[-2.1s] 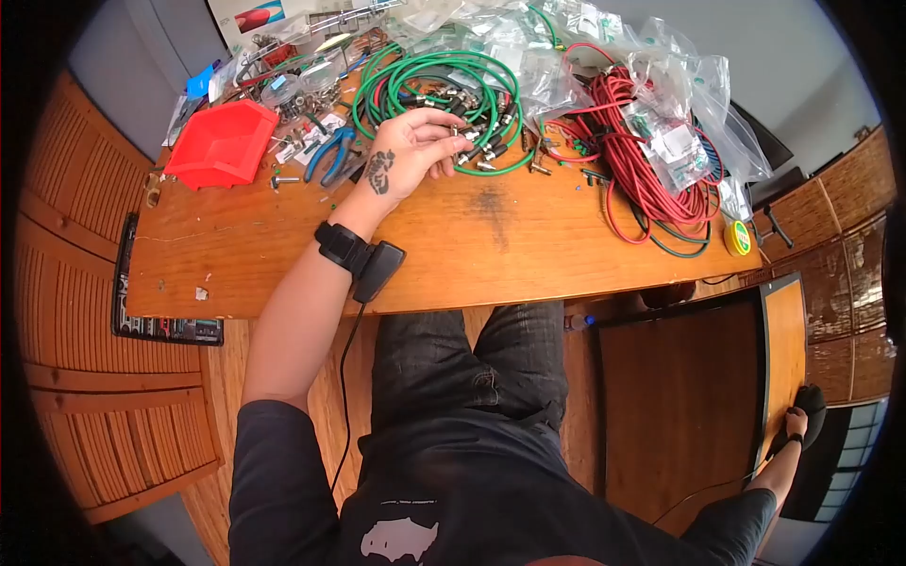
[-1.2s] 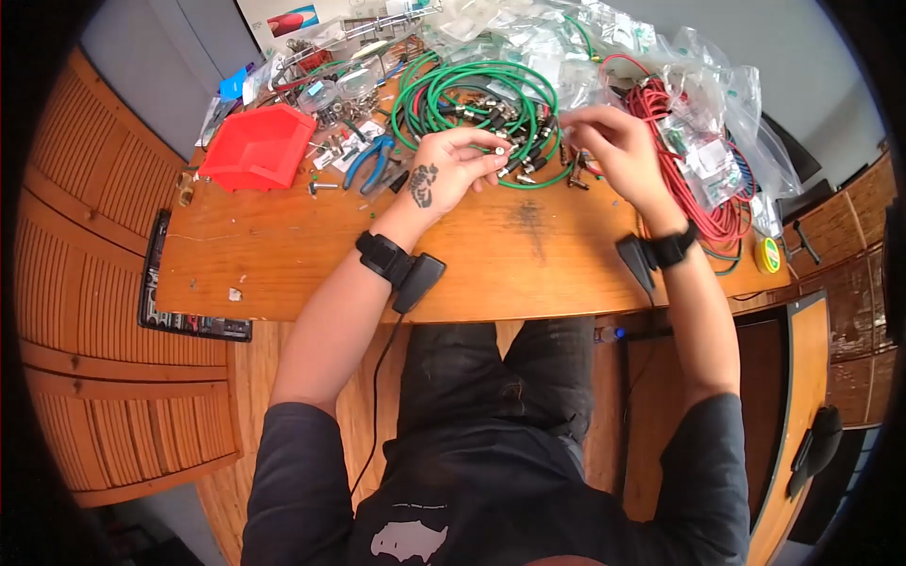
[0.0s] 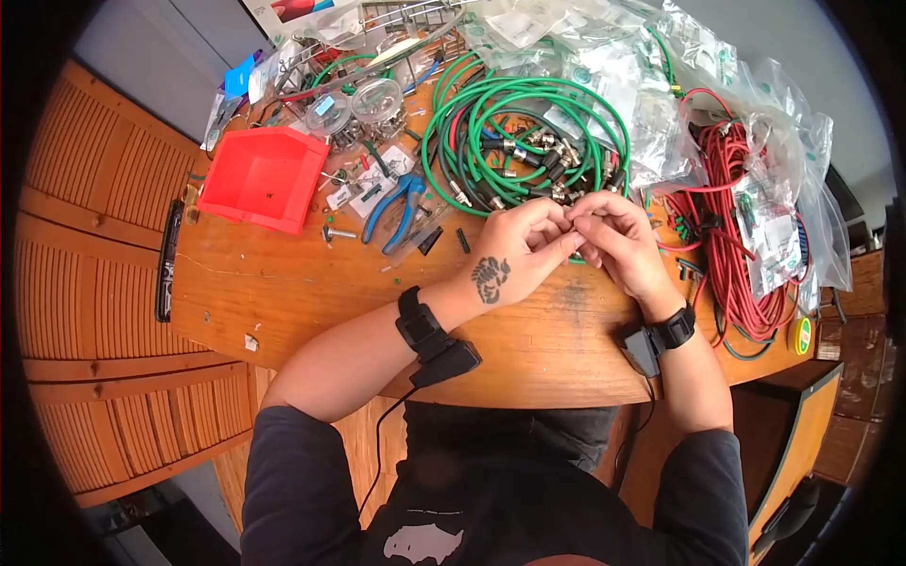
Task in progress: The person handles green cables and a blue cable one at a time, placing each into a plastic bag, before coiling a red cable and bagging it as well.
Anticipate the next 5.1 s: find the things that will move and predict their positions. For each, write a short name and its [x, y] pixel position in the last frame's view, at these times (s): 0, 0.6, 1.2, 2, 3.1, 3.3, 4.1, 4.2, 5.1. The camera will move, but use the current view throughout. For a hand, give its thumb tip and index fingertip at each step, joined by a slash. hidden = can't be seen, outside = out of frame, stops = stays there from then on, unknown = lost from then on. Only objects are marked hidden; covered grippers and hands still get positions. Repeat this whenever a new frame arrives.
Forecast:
small metal connector sleeve: [569, 224] [561, 212] [555, 213] [569, 224] [571, 213] [571, 212] [558, 198] stops
thin metal pin with knob: hidden hidden hidden hidden hidden [643, 248] [601, 206] stops
left hand: [571, 239]/[569, 232] [565, 214]/[568, 211] [560, 212]/[564, 206] [571, 232]/[574, 222] [572, 226]/[567, 215] [568, 226]/[567, 215] [558, 214]/[556, 196] stops
right hand: [582, 219]/[572, 213] [592, 205]/[582, 200] [591, 211]/[580, 203] [586, 216]/[577, 211] [642, 265]/[641, 242] [655, 256]/[647, 238] [606, 221]/[603, 202] stops

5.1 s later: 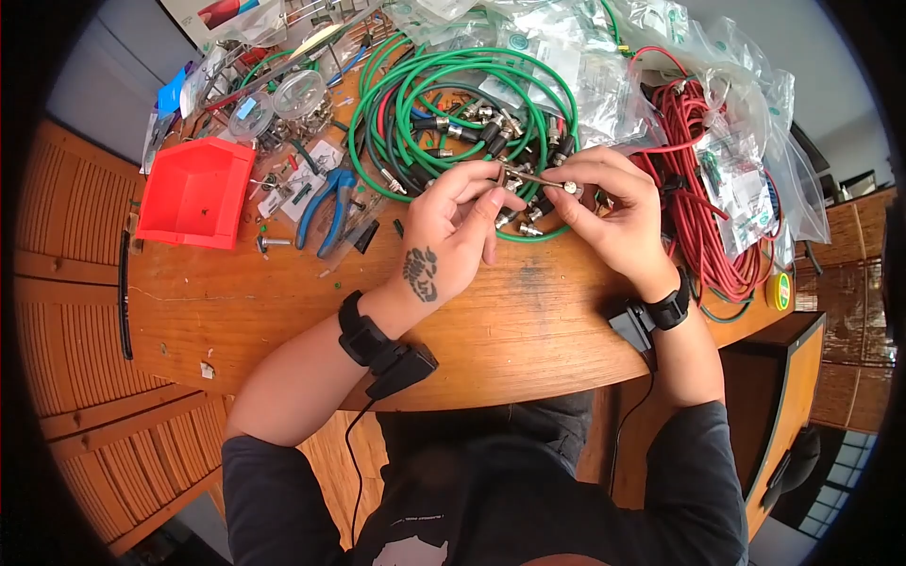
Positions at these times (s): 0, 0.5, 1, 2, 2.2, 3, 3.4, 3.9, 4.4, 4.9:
small metal connector sleeve: [501, 175] [498, 191] [515, 203] [535, 207] [626, 162] hidden hidden hidden hidden hidden
thin metal pin with knob: [545, 181] [543, 174] [637, 172] hidden hidden hidden hidden hidden hidden hidden
short green cable with connectors: [481, 62] [481, 62] [481, 62] [481, 62] [481, 62] [481, 62] [479, 53] [490, 59] outside [591, 95]
left hand: [496, 192]/[503, 171] [508, 199]/[504, 182] [514, 216]/[515, 192] [523, 218]/[523, 202] [521, 220]/[521, 208] [516, 225]/[518, 217] [514, 220]/[515, 217] [510, 218]/[511, 214] [507, 217]/[507, 198] [521, 208]/[524, 194]
right hand: [557, 195]/[551, 172] [562, 189]/[557, 169] [655, 184]/[652, 161] [558, 199]/[553, 187] [636, 169]/[639, 152] [569, 123]/[577, 114] [546, 89]/[549, 75] [566, 97]/[571, 85] [723, 4]/outside [653, 120]/[630, 110]

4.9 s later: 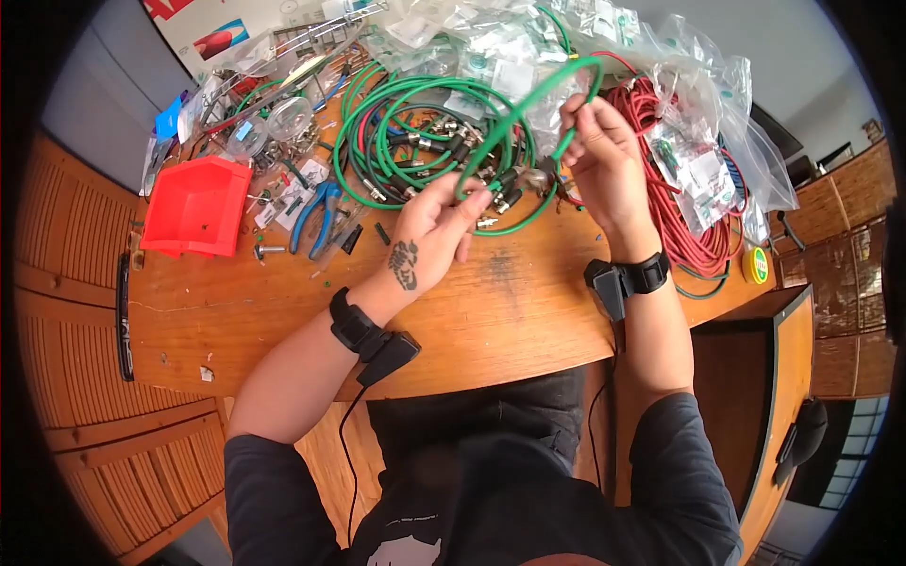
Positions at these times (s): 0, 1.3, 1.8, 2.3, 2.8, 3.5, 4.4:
short green cable with connectors: [538, 99] [491, 130] [526, 170] [492, 135] [486, 203] [484, 222] [507, 191]
left hand: [481, 199]/[485, 190] [409, 149]/[414, 147] [436, 161]/[453, 155] [408, 150]/[391, 112] [433, 174]/[445, 155] [456, 192]/[469, 173] [471, 208]/[484, 183]
right hand: [586, 109]/[565, 104] [489, 185]/[479, 161] [508, 165]/[500, 143] [540, 130]/[517, 128] [503, 164]/[489, 153] [481, 196]/[472, 179] [525, 145]/[500, 156]

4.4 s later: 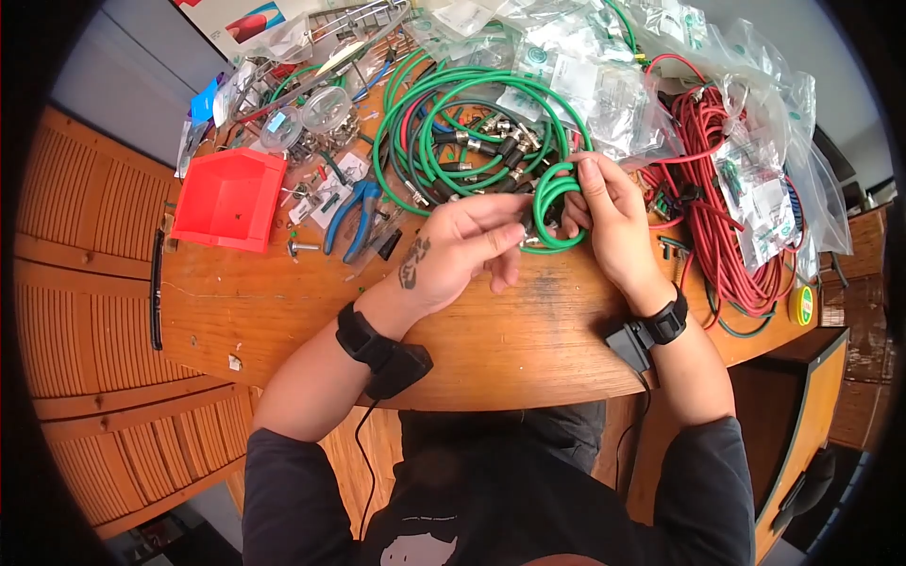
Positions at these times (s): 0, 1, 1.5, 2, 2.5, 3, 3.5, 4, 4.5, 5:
short green cable with connectors: [561, 205] [516, 201] [515, 194] [530, 196] [533, 196] [488, 160] [419, 134] [480, 166] [514, 214] [511, 191]
clear plastic bag with white labels: hidden hidden hidden [548, 18] [548, 18] [607, 32] [533, 203] [545, 207] [541, 183] [522, 162]
left hand: [520, 229]/[536, 197] [494, 207]/[502, 191] [496, 203]/[509, 191] [521, 227]/[525, 208] [521, 231]/[521, 215] [485, 193]/[481, 180] [413, 139]/[385, 110] [463, 174]/[451, 118] [497, 208]/[508, 172] [488, 194]/[476, 162]
right hand: [585, 161]/[556, 170] [558, 185]/[545, 177] [567, 179]/[540, 165] [600, 137]/[576, 125] outside [681, 32]/[674, 21] [570, 206]/[568, 172] [587, 225]/[568, 182] [571, 200]/[573, 157] [556, 192]/[555, 136]

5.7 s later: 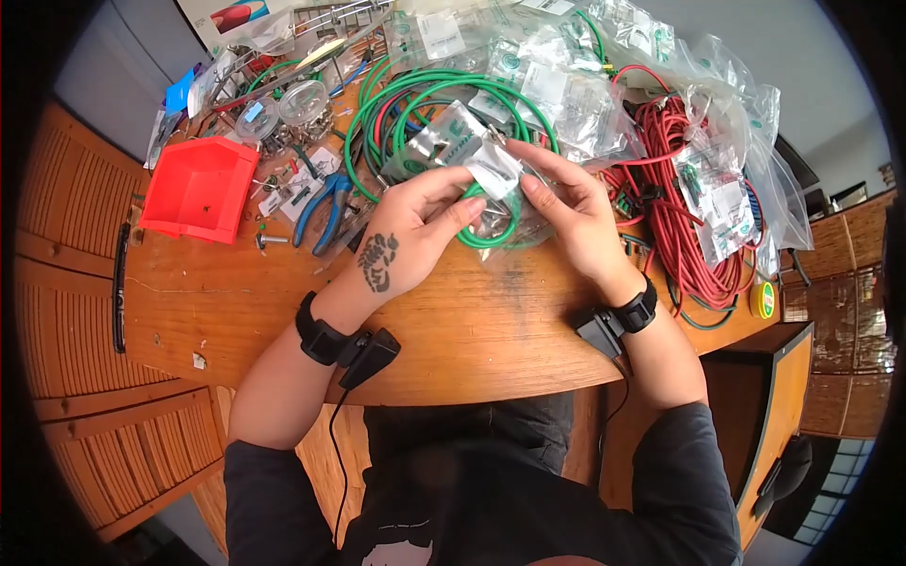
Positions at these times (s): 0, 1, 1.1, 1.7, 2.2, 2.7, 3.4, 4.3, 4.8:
short green cable with connectors: [487, 212] [510, 219] [502, 238] [510, 233] [518, 212] [523, 205] [511, 209] [496, 249] [463, 284]
clear plastic bag with white labels: [478, 170] [481, 196] [476, 211] [493, 202] [503, 188] [506, 185] [498, 180] [476, 213] [415, 246]
left hand: [482, 205]/[485, 188] [483, 210]/[484, 193] [478, 208]/[479, 195] [481, 229]/[467, 212] [471, 211]/[467, 206] [468, 212]/[463, 212] [483, 210]/[472, 169] [449, 166]/[441, 138] [398, 211]/[391, 201]
right hand: [523, 185]/[509, 150] [510, 211]/[497, 175] [498, 222]/[484, 190] [506, 213]/[491, 186] [514, 193]/[509, 163] [522, 191]/[527, 157] [527, 180]/[523, 140] [504, 211]/[489, 173] [506, 234]/[472, 185]

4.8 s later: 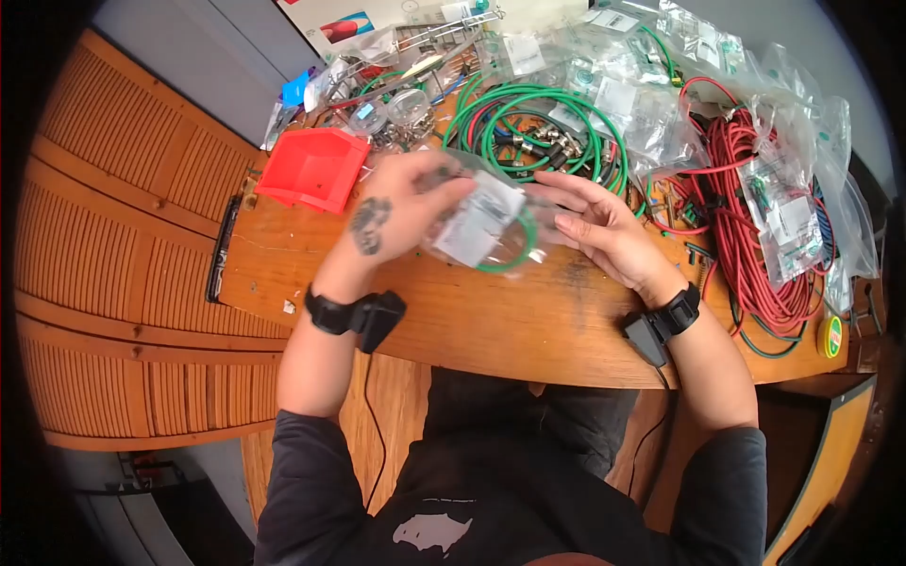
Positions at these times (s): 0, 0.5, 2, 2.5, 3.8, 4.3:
short green cable with connectors: [500, 235] [289, 155] [327, 168] stops
clear plastic bag with white labels: [478, 215] [284, 148] [315, 167] stops
short green cable with connectors: [552, 96] [552, 96] [563, 99] [566, 63] [562, 135] [590, 130]
left hand: [472, 191]/[468, 185] [262, 117]/[266, 127] [506, 108]/[490, 98] [499, 70]/[496, 48] [512, 143]/[510, 140] [552, 175]/[554, 154]
right hand: [559, 219]/[537, 178] [562, 223]/[539, 200] [608, 183]/[582, 180] [643, 161]/[628, 143] [584, 195]/[571, 152] [591, 179]/[578, 176]

